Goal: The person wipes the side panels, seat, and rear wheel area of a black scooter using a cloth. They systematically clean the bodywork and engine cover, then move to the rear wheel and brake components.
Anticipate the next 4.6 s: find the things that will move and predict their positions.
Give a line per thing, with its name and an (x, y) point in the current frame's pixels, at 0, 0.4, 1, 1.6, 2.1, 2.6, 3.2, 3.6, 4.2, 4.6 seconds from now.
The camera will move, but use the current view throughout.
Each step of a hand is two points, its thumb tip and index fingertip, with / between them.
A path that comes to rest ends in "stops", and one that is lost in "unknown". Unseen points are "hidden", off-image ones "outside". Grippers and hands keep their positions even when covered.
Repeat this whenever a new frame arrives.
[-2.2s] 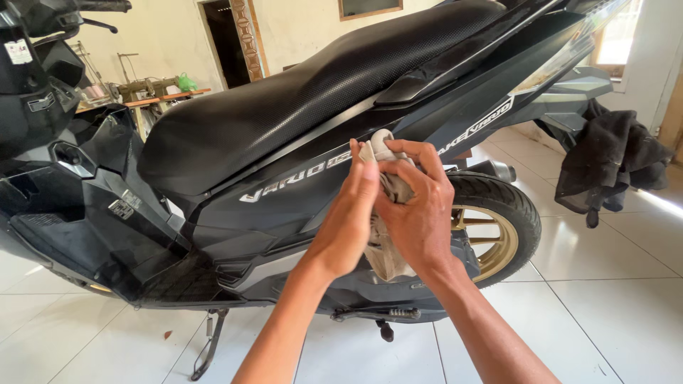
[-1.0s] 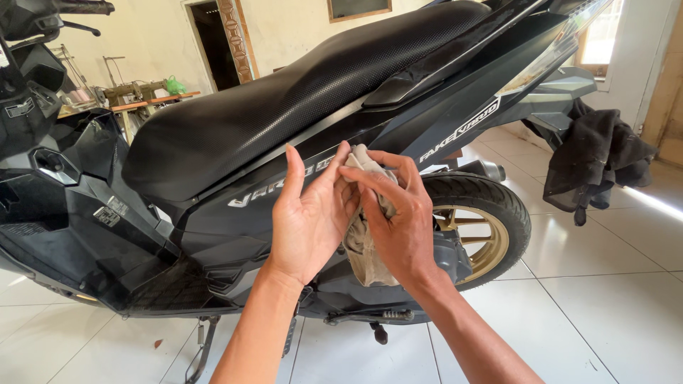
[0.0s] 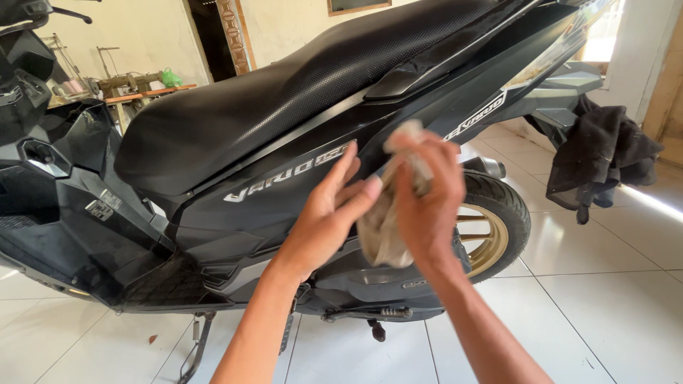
beige cleaning cloth: (391, 203) (431, 124) (371, 130) (379, 123) (360, 169) (403, 122) (408, 106) (364, 158) (392, 147) (452, 120)
left hand: (374, 185)/(353, 145) (317, 186)/(305, 141) (312, 209)/(288, 148) (307, 212)/(288, 148) (304, 217)/(287, 145) (312, 200)/(288, 149) (310, 192)/(288, 149) (298, 192)/(295, 150) stops
right hand: (403, 167)/(396, 144) (424, 134)/(483, 88) (362, 145)/(359, 94) (377, 145)/(368, 100) (344, 189)/(379, 145) (400, 127)/(445, 101) (401, 115)/(441, 91) (345, 164)/(381, 134) (373, 148)/(419, 117) (445, 104)/(504, 86)

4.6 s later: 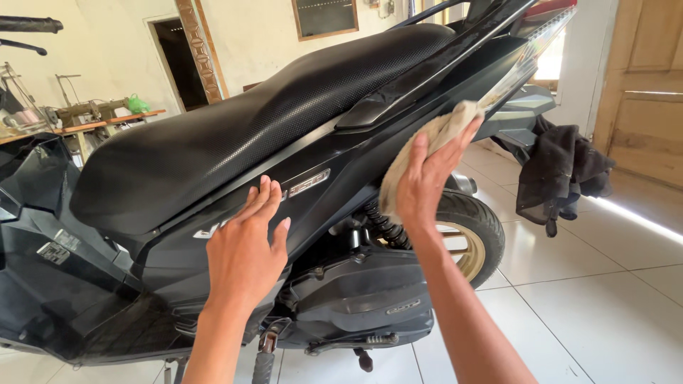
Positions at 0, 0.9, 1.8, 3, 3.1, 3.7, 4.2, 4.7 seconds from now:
beige cleaning cloth: (429, 147) (415, 142) (524, 56) outside outside (507, 38) (494, 26) (514, 11)
left hand: (282, 222)/(277, 184) (290, 215)/(279, 183) (466, 68)/(451, 18) (466, 61)/(442, 23) (466, 64)/(440, 28) (448, 70)/(434, 32) (448, 65)/(438, 26) (452, 73)/(436, 29)
right hand: (422, 133)/(475, 115) (386, 149)/(437, 117) (504, 58)/(524, 27) outside outside (464, 38)/(467, 37) outside/(497, 0) outside

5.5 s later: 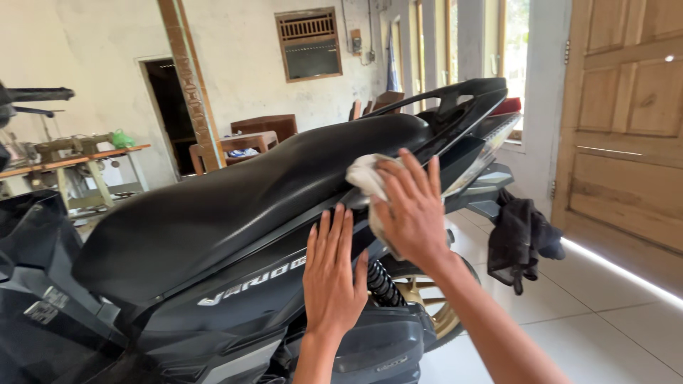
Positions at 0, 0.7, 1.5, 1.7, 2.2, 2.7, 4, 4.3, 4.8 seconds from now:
beige cleaning cloth: (379, 192) (334, 237) (353, 252) (353, 252) (398, 218) (354, 242) (426, 209) (397, 233) (360, 256)
left hand: (364, 250)/(345, 210) (318, 268)/(308, 236) (310, 270)/(296, 235) (304, 271)/(296, 236) (294, 282)/(299, 236) (291, 286)/(296, 234) (294, 293)/(303, 234) (293, 296)/(305, 234) (301, 279)/(300, 233)
right hand: (373, 195)/(379, 172) (334, 258)/(344, 224) (327, 276)/(357, 247) (327, 269)/(364, 238) (366, 223)/(419, 200) (319, 262)/(357, 235) (411, 203)/(448, 199) (383, 226)/(414, 221) (329, 255)/(380, 244)

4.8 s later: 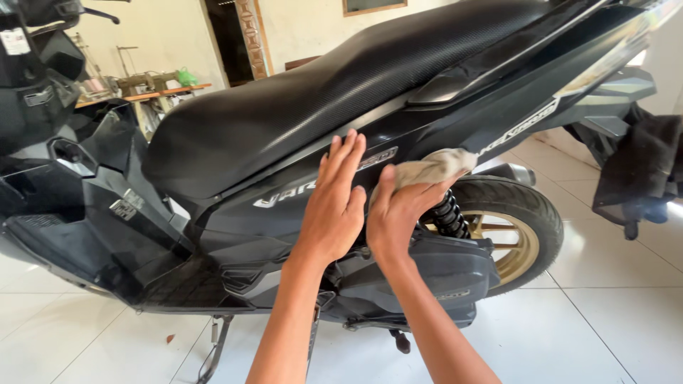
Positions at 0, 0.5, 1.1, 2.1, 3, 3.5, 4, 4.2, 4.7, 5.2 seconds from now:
beige cleaning cloth: (425, 174) (474, 113) (421, 141) (504, 115) (402, 152) (361, 149) (339, 169) (352, 158) (266, 199) (311, 180)
left hand: (355, 188)/(359, 135) (362, 167)/(358, 130) (368, 164)/(360, 115) (408, 170)/(379, 137) (326, 188)/(317, 161) (337, 174)/(321, 144) (372, 166)/(344, 125) (389, 168)/(373, 124) (288, 198)/(276, 169) (349, 194)/(329, 155)
right hand: (389, 169)/(450, 162) (434, 123)/(492, 111) (390, 158)/(409, 150) (468, 132)/(497, 109) (371, 179)/(401, 134) (333, 161)/(342, 126) (381, 161)/(361, 136) (419, 104)/(420, 82) (417, 92)/(422, 82) (423, 94)/(423, 79)

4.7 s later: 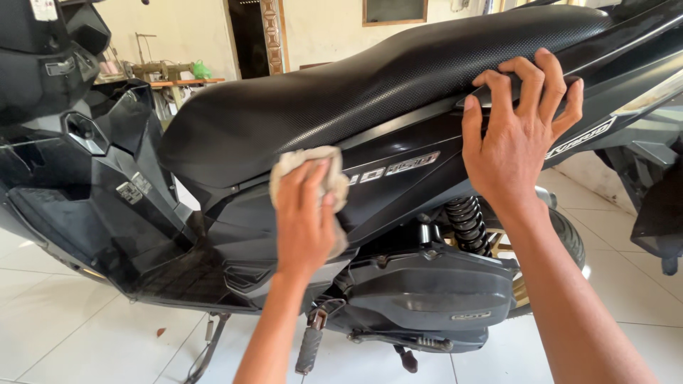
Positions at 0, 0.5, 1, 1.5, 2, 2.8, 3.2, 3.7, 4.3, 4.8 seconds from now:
beige cleaning cloth: (309, 192) (357, 177) (309, 203) (319, 238) (279, 244) (311, 270) (305, 282) (411, 271) (420, 255) (410, 262)
left hand: (330, 193)/(323, 163) (391, 195)/(380, 154) (336, 210)/(316, 177) (357, 244)/(323, 220) (286, 231)/(253, 227) (327, 261)/(292, 255) (314, 264)/(284, 259) (441, 269)/(433, 249) (437, 250)/(431, 231) (429, 262)/(423, 239)
right hand: (474, 101)/(481, 91) (480, 103)/(482, 88) (478, 110)/(478, 92) (480, 112)/(481, 93) (478, 117)/(477, 98) (479, 113)/(479, 91) (486, 132)/(498, 109) (513, 259)/(511, 248) (498, 269)/(497, 258) (503, 262)/(501, 253)

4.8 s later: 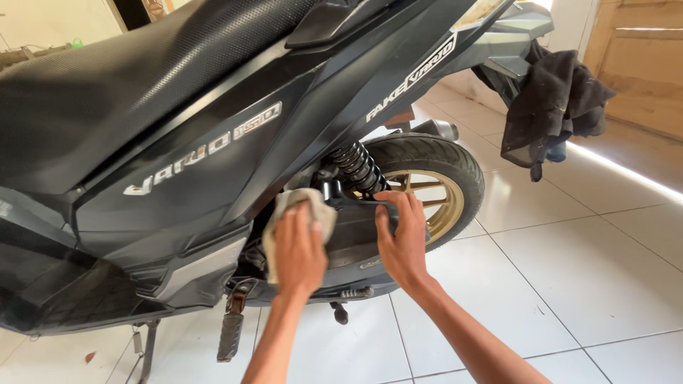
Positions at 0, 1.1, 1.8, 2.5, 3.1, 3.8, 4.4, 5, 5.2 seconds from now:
beige cleaning cloth: (299, 226) (330, 225) (336, 245) (303, 206) (302, 205) (341, 227) (339, 229) (364, 239) (323, 238)
left hand: (318, 222)/(309, 200) (281, 221)/(272, 203) (297, 173)/(292, 175) (268, 228)/(256, 211) (266, 236)/(256, 217) (294, 248)/(261, 222) (313, 261)/(268, 218) (318, 266)/(267, 217) (308, 266)/(272, 217)
right hand: (382, 207)/(380, 197) (317, 237)/(315, 204) (325, 265)/(321, 238) (279, 226)/(284, 214) (274, 227)/(282, 215) (331, 216)/(341, 196) (314, 240)/(325, 211) (339, 258)/(353, 231) (304, 264)/(308, 237)

